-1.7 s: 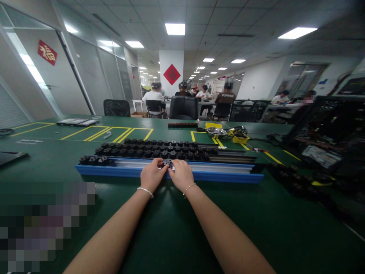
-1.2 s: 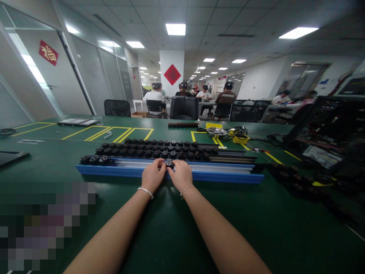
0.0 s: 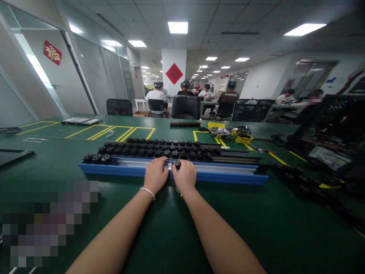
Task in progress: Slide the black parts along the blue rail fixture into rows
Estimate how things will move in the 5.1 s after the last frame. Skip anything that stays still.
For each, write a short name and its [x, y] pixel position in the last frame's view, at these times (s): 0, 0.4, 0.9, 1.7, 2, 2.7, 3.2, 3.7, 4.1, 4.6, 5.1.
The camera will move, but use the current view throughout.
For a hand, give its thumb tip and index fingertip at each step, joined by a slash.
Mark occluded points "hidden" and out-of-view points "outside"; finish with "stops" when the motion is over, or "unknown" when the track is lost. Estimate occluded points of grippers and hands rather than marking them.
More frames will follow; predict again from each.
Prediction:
black plastic part: [177, 163] [178, 164] [181, 163] [182, 164] [183, 164] [187, 164] [189, 164] [191, 164] [192, 165] [194, 164] [196, 165]
right hand: [174, 166]/[178, 163] [176, 166]/[179, 163] [178, 166]/[181, 164] [180, 166]/[184, 163] [181, 166]/[184, 163] [185, 166]/[188, 163] [187, 166]/[190, 164] [189, 166]/[192, 164] [191, 166]/[194, 164] [192, 166]/[195, 164] [194, 166]/[197, 164]

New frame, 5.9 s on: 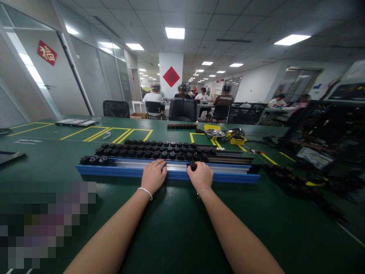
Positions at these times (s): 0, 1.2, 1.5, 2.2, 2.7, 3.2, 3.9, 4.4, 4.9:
black plastic part: [193, 165] [199, 167] [200, 166] [202, 166] [203, 167] [205, 167] [207, 167] stops
right hand: [191, 167]/[193, 166] [197, 167]/[199, 166] [197, 167]/[199, 166] [199, 167]/[202, 166] [201, 167]/[203, 166] [202, 167]/[205, 166] [205, 167]/[207, 166] stops

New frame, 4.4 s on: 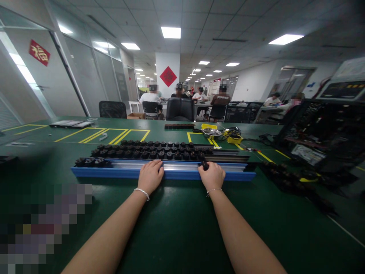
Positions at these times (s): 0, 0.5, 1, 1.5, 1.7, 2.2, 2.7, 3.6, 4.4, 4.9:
black plastic part: [205, 166] [207, 167] [209, 167] [212, 166] [214, 167] [215, 167] [217, 167] [221, 167] [224, 167] [225, 167]
right hand: [203, 166]/[205, 166] [204, 167]/[206, 166] [207, 167]/[209, 166] [210, 167]/[211, 166] [211, 167]/[212, 166] [213, 167]/[214, 167] [214, 167]/[216, 166] [218, 166]/[220, 166] [221, 166]/[223, 166] [222, 166]/[225, 166]

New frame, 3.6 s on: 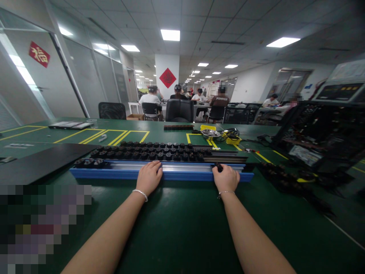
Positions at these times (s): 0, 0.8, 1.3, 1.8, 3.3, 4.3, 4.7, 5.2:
black plastic part: [220, 167] [222, 168] [224, 168] [225, 168] [233, 168] [235, 169] [237, 169] [238, 169]
right hand: [217, 167]/[219, 167] [219, 167]/[222, 167] [221, 167]/[224, 167] [222, 168]/[225, 167] [230, 168]/[233, 167] [232, 168]/[235, 167] stops

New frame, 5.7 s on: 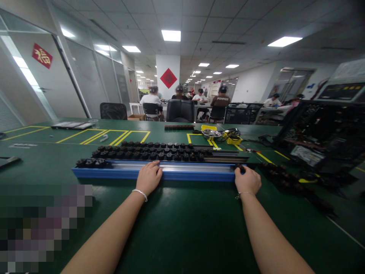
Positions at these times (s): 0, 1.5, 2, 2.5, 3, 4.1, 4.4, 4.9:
black plastic part: [242, 170] [249, 170] [251, 171] [254, 171] [256, 171] [259, 172] [260, 172] [269, 175]
right hand: [239, 169]/[242, 168] [244, 169]/[247, 169] [246, 169]/[250, 169] [248, 169]/[251, 169] [250, 169]/[253, 169] [254, 170]/[257, 169] [254, 170]/[258, 169] [264, 172]/[268, 173]

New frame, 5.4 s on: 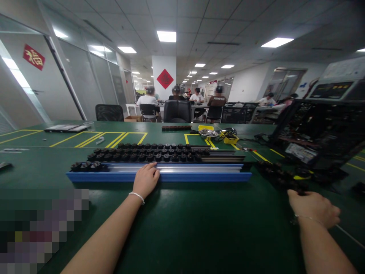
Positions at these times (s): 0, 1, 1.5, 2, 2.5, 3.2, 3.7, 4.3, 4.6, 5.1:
black plastic part: [96, 166] [96, 166] [96, 166] [97, 166] [98, 166] [99, 166] [102, 167] [106, 167] [109, 166] [111, 167]
left hand: [158, 170]/[159, 174] [150, 167]/[151, 167] [119, 166]/[113, 163] [114, 167]/[107, 164] [112, 167]/[105, 165] [111, 167]/[108, 165] [113, 167]/[111, 165] [116, 167]/[115, 165] [117, 167]/[117, 166] [117, 167]/[111, 167]
right hand: [289, 190]/[301, 193] [268, 178]/[273, 172] [229, 179]/[228, 172] [228, 177]/[228, 172] [229, 178]/[229, 175] [230, 179]/[227, 172] stops

